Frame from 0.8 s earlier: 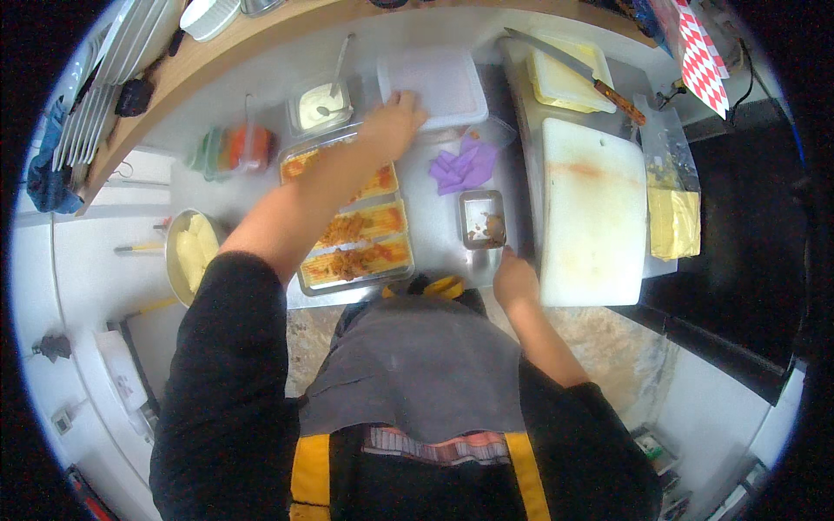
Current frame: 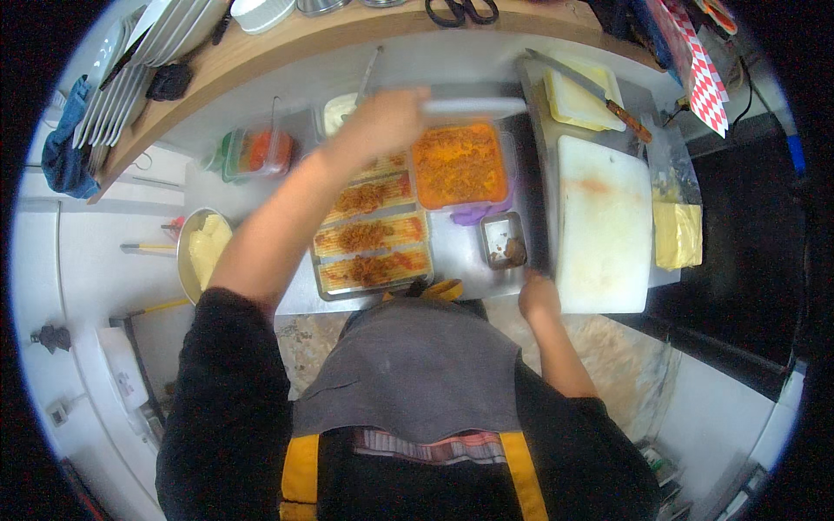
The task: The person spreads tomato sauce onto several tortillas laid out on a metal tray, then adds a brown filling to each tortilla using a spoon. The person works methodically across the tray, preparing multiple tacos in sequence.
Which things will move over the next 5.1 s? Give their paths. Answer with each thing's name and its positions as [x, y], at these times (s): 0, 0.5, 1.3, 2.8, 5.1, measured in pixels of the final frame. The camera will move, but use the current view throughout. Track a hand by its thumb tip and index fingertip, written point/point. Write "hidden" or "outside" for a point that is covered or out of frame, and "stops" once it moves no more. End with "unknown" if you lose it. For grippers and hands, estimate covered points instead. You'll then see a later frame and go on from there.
translucent white plastic lid: [469, 107] [452, 93] [432, 102] stops
clear container of orange-brown meat filling: [459, 164] [459, 164] [460, 167] [466, 150] [475, 150]
metal spoon: [520, 259] [532, 254] [484, 162] [489, 165] [408, 277]
left hand: [417, 121]/[420, 107] [420, 92]/[420, 82] [452, 214]/[412, 162] [413, 176]/[406, 135] [368, 285]/[365, 260]
right hand: [532, 278]/[529, 276] [544, 283]/[544, 266] [512, 175]/[501, 168] [506, 182]/[494, 177] [432, 291]/[413, 276]

